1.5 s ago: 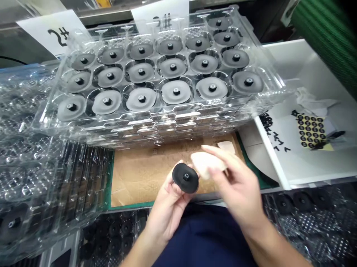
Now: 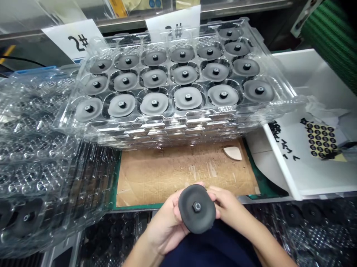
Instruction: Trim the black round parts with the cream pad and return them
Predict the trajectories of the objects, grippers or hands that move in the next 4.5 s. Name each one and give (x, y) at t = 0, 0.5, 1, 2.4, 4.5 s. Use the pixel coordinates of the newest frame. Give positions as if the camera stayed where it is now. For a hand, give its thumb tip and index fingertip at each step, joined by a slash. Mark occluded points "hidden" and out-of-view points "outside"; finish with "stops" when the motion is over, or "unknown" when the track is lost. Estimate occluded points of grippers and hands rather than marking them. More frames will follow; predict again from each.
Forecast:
black round part: (197, 208) (197, 212) (190, 190) (185, 226) (214, 197)
cream pad: (195, 198) (196, 192) hidden (179, 205) hidden
left hand: (188, 211)/(202, 187) (191, 228)/(201, 186) (186, 209)/(187, 183) (173, 221)/(193, 191) (211, 213)/(206, 173)
right hand: (205, 196)/(196, 195) (206, 198)/(183, 199) (189, 214)/(169, 212) (193, 201)/(177, 207) unknown

